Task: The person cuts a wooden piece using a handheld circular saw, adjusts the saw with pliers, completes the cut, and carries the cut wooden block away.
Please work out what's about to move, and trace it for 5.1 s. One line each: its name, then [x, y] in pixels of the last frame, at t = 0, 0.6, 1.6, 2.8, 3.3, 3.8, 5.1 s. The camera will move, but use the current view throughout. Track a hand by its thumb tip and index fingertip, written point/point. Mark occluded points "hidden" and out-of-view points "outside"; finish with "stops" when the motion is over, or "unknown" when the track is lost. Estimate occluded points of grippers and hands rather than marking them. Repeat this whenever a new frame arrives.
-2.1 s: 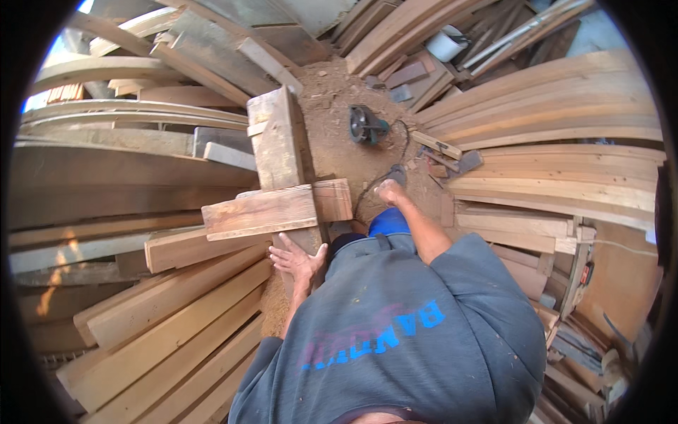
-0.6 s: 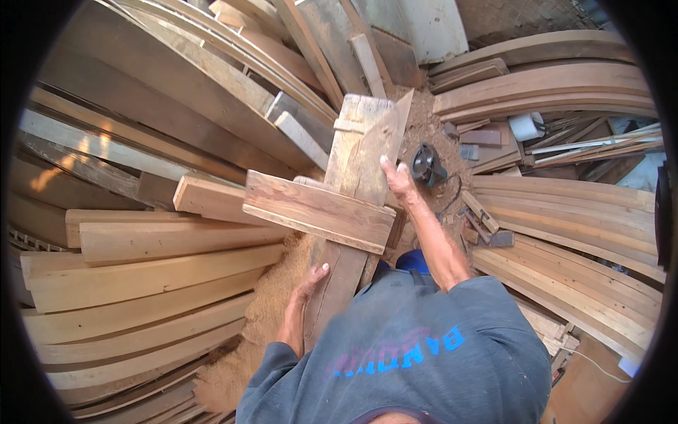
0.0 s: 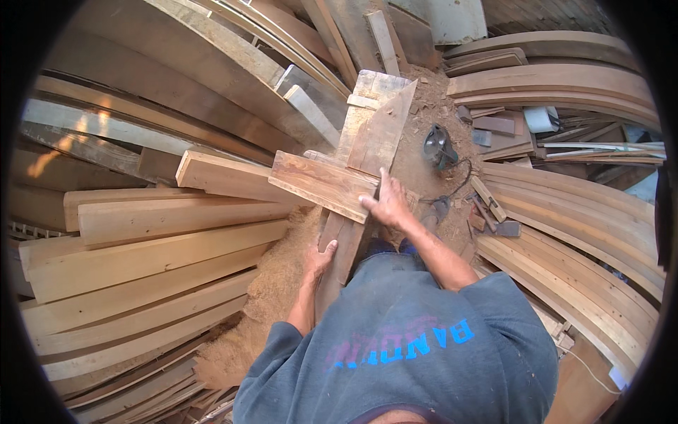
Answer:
long wooden beam with pointed end: [341, 233] [352, 228] [362, 219] [378, 206] [373, 218] [352, 258] [381, 220]
left hand: [337, 244]/[327, 236] [363, 248]/[330, 219] [360, 248]/[329, 216] [364, 262]/[336, 224] [364, 260]/[339, 226] [377, 255]/[353, 217] [371, 266]/[345, 226]
right hand: [364, 198]/[388, 170] [409, 100]/[419, 105] [413, 69]/[413, 72] [434, 88]/[434, 93] [440, 98]/[438, 104] [458, 95]/[456, 96] [460, 99]/[464, 102]

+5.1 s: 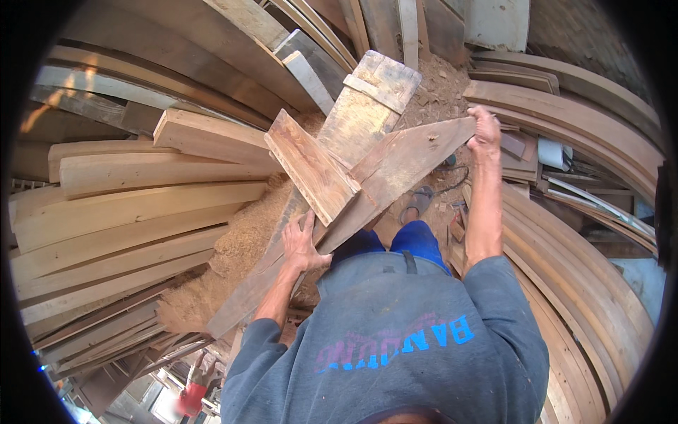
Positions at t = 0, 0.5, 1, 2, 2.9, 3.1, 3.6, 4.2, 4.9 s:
long wooden beam with pointed end: [344, 217] [341, 216] [329, 220] [335, 190] [338, 196] [339, 198] [336, 206] [323, 228] [329, 232]
left hand: [327, 257]/[310, 211] [328, 242]/[308, 199] [324, 241]/[302, 199] [317, 227]/[297, 182] [320, 228]/[303, 183] [322, 229]/[303, 184] [326, 231]/[306, 186] [339, 240]/[312, 198] [318, 244]/[315, 205]
right hand: [469, 108]/[472, 113] [456, 106]/[453, 109] [444, 97]/[441, 99] [426, 198]/[420, 200] [424, 183]/[420, 183] [435, 171]/[432, 170] [420, 144]/[440, 134] [453, 120]/[457, 135] [464, 132]/[461, 138]

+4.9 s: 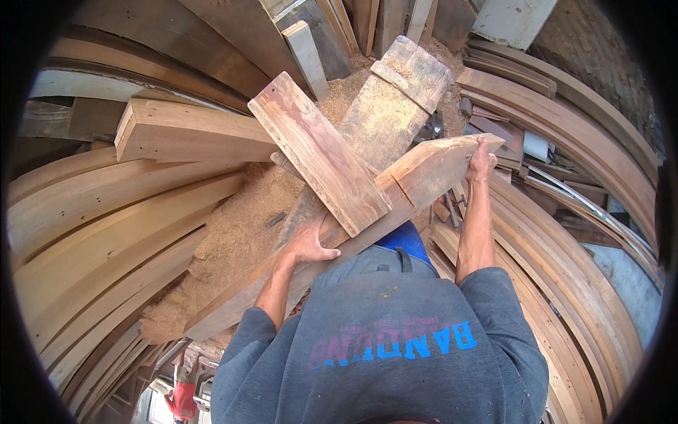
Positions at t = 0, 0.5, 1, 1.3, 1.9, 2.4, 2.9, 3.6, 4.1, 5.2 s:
long wooden beam with pointed end: [344, 238] [338, 241] [367, 197] [369, 193] [303, 242] [301, 236] [306, 243] [281, 257] [291, 255] [307, 261]
short reddish wooden board: [320, 154] [320, 154] [320, 154] [320, 154] [328, 133] [323, 128] [325, 132] [322, 125] [327, 125] [353, 101]
left hand: [336, 253]/[324, 208] [334, 251]/[323, 209] [339, 224]/[322, 191] [340, 219]/[319, 191] [361, 210]/[333, 186] [258, 292]/[249, 306] [260, 275]/[242, 261] [258, 284]/[265, 282] [245, 272]/[237, 265] [267, 275]/[267, 272]
right hand: [481, 136]/[473, 139] [480, 130]/[472, 133] [473, 96]/[472, 110] [475, 93]/[474, 110] [385, 139]/[402, 114] [391, 130]/[400, 112] [388, 136]/[398, 117] [397, 123]/[409, 106] [399, 135]/[420, 110] [440, 117]/[423, 114]

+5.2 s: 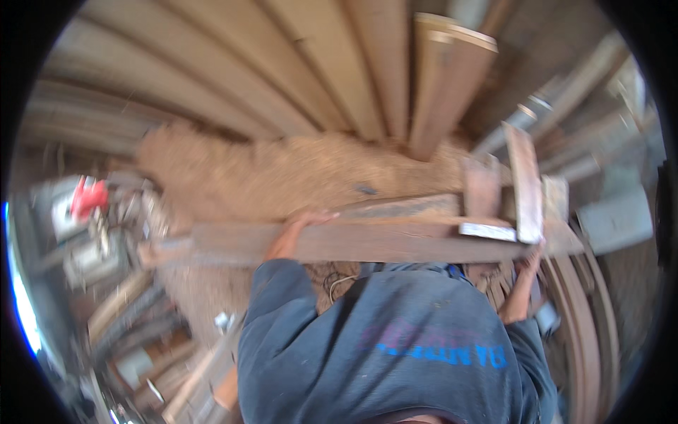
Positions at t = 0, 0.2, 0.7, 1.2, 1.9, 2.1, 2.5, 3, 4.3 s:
long wooden beam with pointed end: [381, 241] [364, 248] [374, 258] [399, 249] [395, 249] [393, 251] [405, 257] [419, 270] [457, 240]
short reddish wooden board: [525, 183] [529, 182] [523, 166] [528, 169] [527, 170] [506, 179] [485, 189] [486, 200] [491, 194]
flat wooden support block: [481, 189] [481, 189] [481, 189] [481, 189] [477, 187] [476, 199] [491, 264] stops
metal try square: [366, 191] [366, 191] [366, 191] [366, 191] [366, 191] [366, 191] [366, 191] [368, 196] [462, 190]
left hand: [337, 218]/[327, 217] [338, 229]/[327, 224] [342, 244]/[334, 241] [333, 234]/[324, 233] [483, 227]/[487, 207] [473, 240]/[481, 228] [422, 199]/[424, 195] [365, 205]/[365, 193] [448, 215]/[448, 211]
right hand: [543, 238]/[531, 228] [546, 235]/[534, 226] [548, 218]/[535, 212] [540, 223]/[532, 216] [539, 225]/[533, 221] [532, 232]/[530, 229] [517, 239]/[517, 241] [521, 255]/[519, 257] [490, 239]/[513, 239]

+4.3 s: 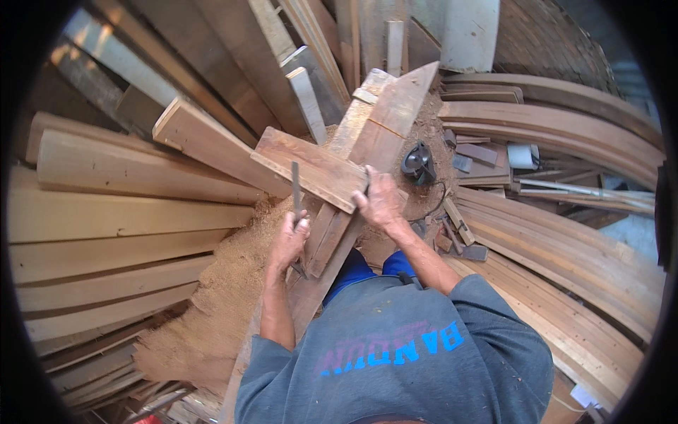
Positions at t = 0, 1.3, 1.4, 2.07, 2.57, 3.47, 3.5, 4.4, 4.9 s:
long wooden beam with pointed end: [334, 228] [333, 213] [338, 211] [342, 199] [345, 196] [361, 167] [361, 166] [362, 154] [343, 138]
short reddish wooden board: [312, 170] [396, 169] stops
metal try square: [297, 193] [461, 236] [460, 240] [456, 249] [452, 254] [444, 249] [443, 248] [447, 229] [447, 229]
left hand: [303, 222]/[303, 219] [354, 245]/[348, 221] [357, 237]/[349, 213] [356, 225]/[363, 195] [354, 214]/[361, 187] [355, 215]/[362, 188] [357, 215]/[360, 189] [365, 219]/[362, 192] [347, 224]/[344, 197]
right hand: [359, 193]/[377, 167] [447, 242]/[445, 247] [444, 247]/[443, 251] [444, 253]/[442, 256] [444, 259]/[440, 265] [440, 265]/[441, 266] [442, 262]/[443, 264] [429, 232]/[429, 232] [463, 236]/[467, 232]

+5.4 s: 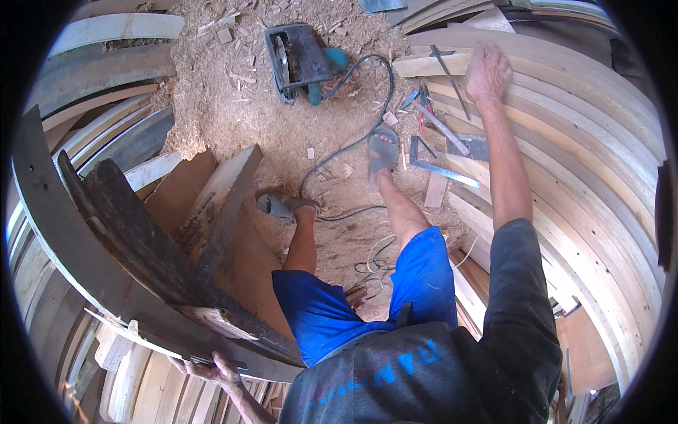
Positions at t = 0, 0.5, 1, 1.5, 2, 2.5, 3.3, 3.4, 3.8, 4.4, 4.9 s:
long wooden beam with pointed end: [127, 302] [122, 319] [113, 336] [119, 343] [126, 324] [177, 308] [193, 323] stops
teal handheld circular saw: [303, 63] [303, 63] [303, 63] [303, 63] [303, 63] [305, 60] [347, 152] [363, 177] [359, 284] [342, 275] [318, 282]
red-handled pliers: [422, 114] [422, 114] [422, 114] [416, 112] [363, 95] [321, 126] [377, 227] [391, 258] [406, 379] [434, 387] [473, 408]
left hand: [212, 354]/[183, 356] [210, 363]/[183, 366] [208, 368]/[182, 374] [214, 380]/[185, 392] [217, 365]/[190, 368] [238, 365]/[189, 354] [194, 391]/[166, 364] [217, 391]/[195, 374] [332, 281]/[355, 262] [324, 283]/[332, 280] [305, 303]/[303, 295]
right hand: [474, 64]/[478, 47] [426, 116]/[428, 116] [414, 109]/[424, 110] [410, 101]/[421, 103] [360, 100]/[370, 88] [323, 90]/[333, 92] [368, 155]/[381, 160] [379, 178]/[391, 184] [394, 281]/[409, 281] [414, 318]/[413, 285] [459, 335]/[454, 314]

